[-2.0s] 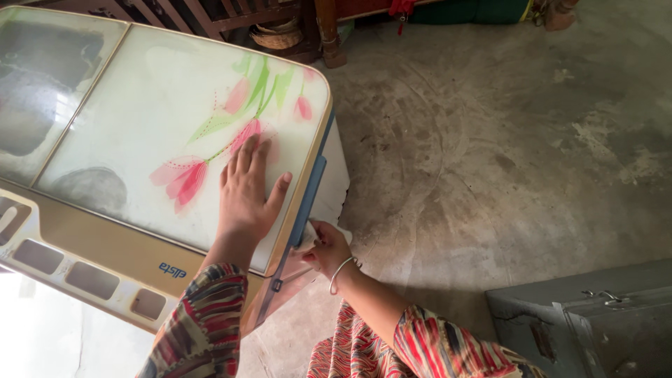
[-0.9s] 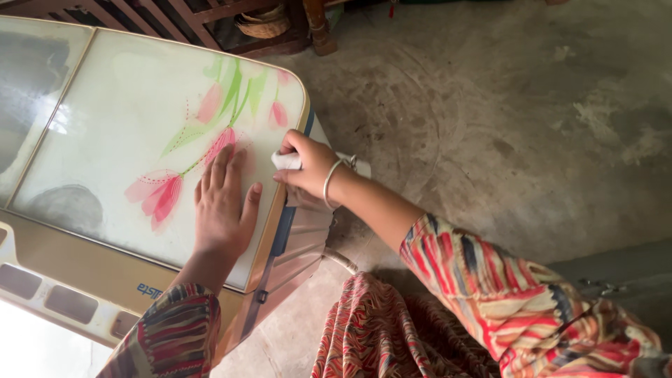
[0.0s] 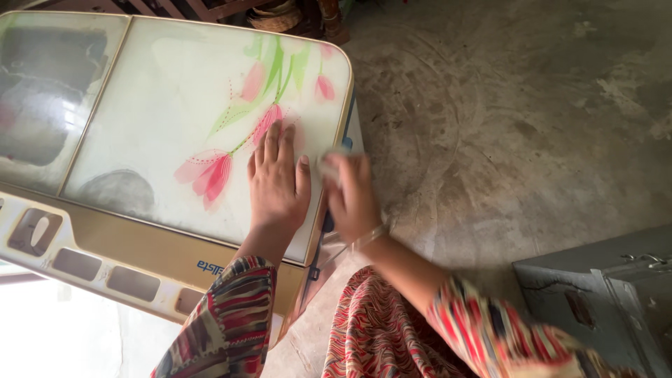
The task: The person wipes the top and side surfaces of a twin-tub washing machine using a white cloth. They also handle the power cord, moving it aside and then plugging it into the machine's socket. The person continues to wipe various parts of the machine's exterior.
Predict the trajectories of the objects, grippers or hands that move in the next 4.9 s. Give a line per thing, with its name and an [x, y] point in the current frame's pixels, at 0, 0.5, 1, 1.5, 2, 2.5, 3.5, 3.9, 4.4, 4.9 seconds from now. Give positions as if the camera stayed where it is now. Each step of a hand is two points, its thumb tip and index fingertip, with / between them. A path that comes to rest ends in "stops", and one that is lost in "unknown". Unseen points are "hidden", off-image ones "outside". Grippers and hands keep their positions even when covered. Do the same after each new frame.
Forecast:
white cloth: [334, 164] [357, 185] [345, 210] [304, 224] [291, 223] [269, 234] [269, 212] [255, 195] [255, 180] [242, 200]
left hand: [303, 160]/[285, 127] [301, 160]/[288, 129] [249, 184]/[235, 152] [170, 216]/[134, 190] [175, 219]/[140, 190] [158, 219]/[132, 190] [96, 212]/[63, 179] [94, 216]/[64, 180] [88, 222]/[64, 183] [84, 220]/[60, 186]
right hand: [329, 177]/[326, 157] [314, 233]/[311, 213] [291, 233]/[288, 228] [228, 246]/[222, 243] [218, 243]/[203, 241] [200, 247]/[173, 236] [174, 232]/[151, 223] [139, 226]/[116, 216] [119, 179]/[98, 169] [126, 218]/[113, 207]

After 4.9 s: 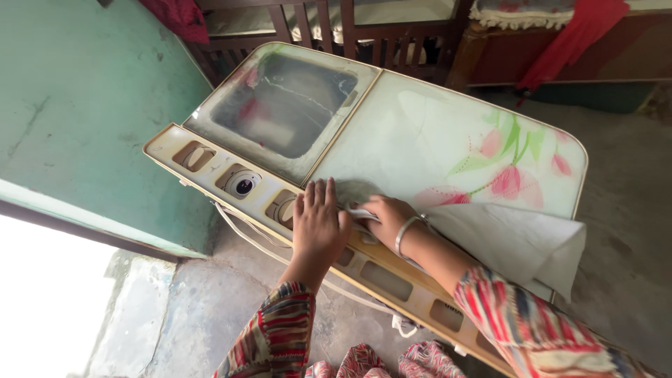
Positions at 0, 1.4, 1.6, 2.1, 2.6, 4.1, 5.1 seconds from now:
white cloth: [499, 237] [431, 264] [411, 257] [423, 256] [401, 257] [281, 229] [286, 237]
white power cord with plug: [341, 292] [341, 292] [341, 292] [341, 292] [341, 292] [341, 292] [306, 289]
left hand: [342, 214]/[327, 180] [267, 183]/[262, 149] [267, 182]/[263, 149] [266, 182]/[262, 153] [265, 180]/[262, 154] [208, 154]/[210, 128] [205, 154]/[207, 132]
right hand: [367, 221]/[355, 209] [339, 219]/[351, 216] [305, 217]/[309, 194] [346, 247]/[350, 243] [307, 266]/[298, 236] [237, 239]/[242, 219] [239, 256]/[237, 242]

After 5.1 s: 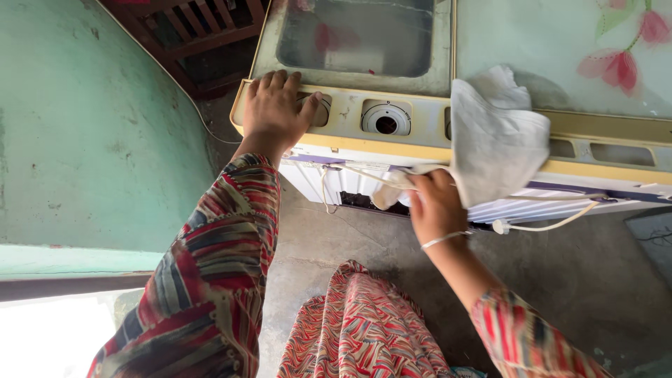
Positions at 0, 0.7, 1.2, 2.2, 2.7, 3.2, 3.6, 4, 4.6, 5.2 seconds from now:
white cloth: [491, 142] [498, 132] [441, 144] [363, 209] [318, 195] [318, 184] [320, 185] [316, 193] [292, 167] [232, 140]
white power cord with plug: [494, 197] [471, 187] [465, 205] stops
left hand: [317, 94]/[294, 71] [318, 93]/[294, 77] [321, 93]/[295, 76] [323, 93]/[296, 78] [325, 92]/[297, 78] [325, 93]/[297, 78] [326, 92]/[297, 74] [327, 91]/[299, 75] [299, 181]/[271, 135] [234, 152]/[216, 122]
right hand: [416, 191]/[411, 177] [421, 172]/[424, 169] [333, 192]/[322, 162] [311, 211]/[321, 230] [331, 166]/[343, 161] [337, 154]/[343, 162] [336, 151]/[343, 164] [336, 158]/[339, 165] [317, 133]/[308, 134] [213, 104]/[216, 61]

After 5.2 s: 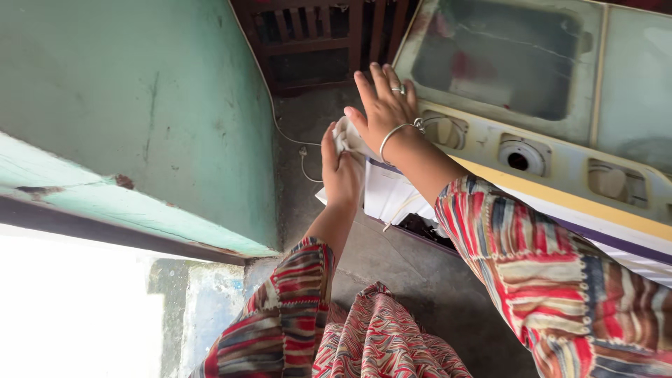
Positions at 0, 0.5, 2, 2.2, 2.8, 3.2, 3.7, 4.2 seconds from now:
white cloth: [346, 142] [356, 180] [340, 139] [351, 136] [343, 126] [337, 149] [338, 100] [351, 102]
left hand: [346, 153]/[337, 122] [357, 126]/[354, 113] [379, 114]/[384, 102] [404, 103]/[399, 86] [390, 92]/[395, 84] [377, 117]/[374, 110] [372, 60]/[395, 51] [403, 67]/[400, 50]
right hand: [348, 107]/[362, 69] [337, 104]/[360, 77] [349, 75]/[376, 57] [349, 76]/[375, 58] [338, 75]/[363, 56] [337, 78]/[364, 64] [339, 74]/[369, 62] [375, 53]/[400, 21]

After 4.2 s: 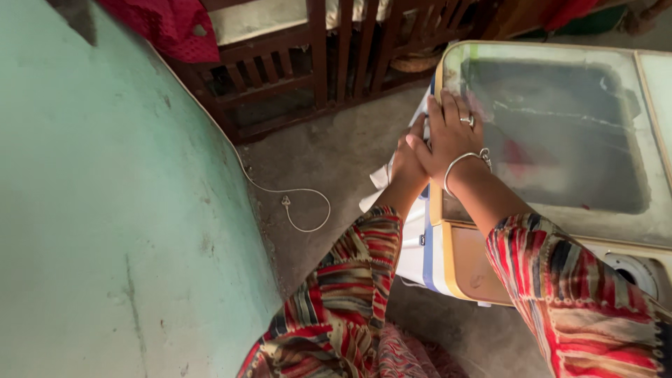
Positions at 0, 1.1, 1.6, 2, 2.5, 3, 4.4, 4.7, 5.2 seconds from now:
white cloth: [380, 184] [397, 172] [394, 140] [408, 135] [397, 147] [424, 101] [389, 206] [384, 238] [398, 266]
left hand: [437, 139]/[424, 114] [441, 140]/[428, 115] [422, 95]/[440, 93] [419, 138]/[424, 123] [429, 92]/[437, 82] [437, 125]/[437, 104] [415, 183]/[417, 166] [409, 216]/[411, 200] [412, 245]/[412, 226]
right hand: [411, 139]/[433, 96] [413, 135]/[432, 99] [409, 133]/[428, 97] [409, 133]/[432, 97] [412, 130]/[437, 92] [413, 129]/[437, 92] [414, 121]/[439, 91] [412, 120]/[435, 87] [410, 116]/[433, 82]

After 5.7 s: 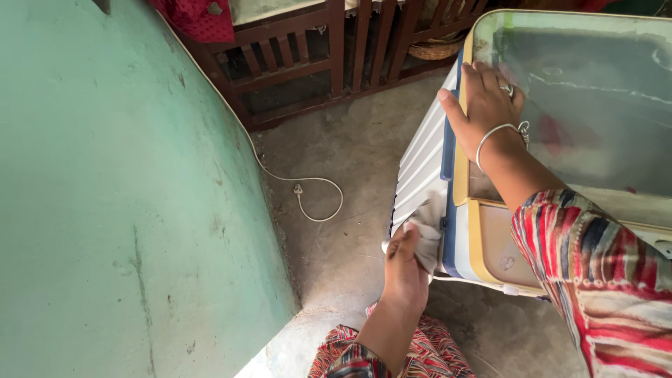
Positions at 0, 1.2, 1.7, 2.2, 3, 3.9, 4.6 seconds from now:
white cloth: [424, 231] [412, 254] [424, 220] [387, 248] [419, 243] [417, 258] [412, 254]
left hand: [421, 230]/[428, 216] [417, 225]/[423, 217] [440, 224]/[429, 212] [440, 217]/[429, 203] [443, 218]/[430, 201] [423, 231]/[428, 222] [425, 231]/[430, 217]
right hand: [444, 95]/[467, 65] [442, 88]/[462, 66] [443, 88]/[461, 68] [446, 86]/[462, 68] [447, 87]/[463, 71] [447, 90]/[463, 75] [446, 90]/[461, 79]

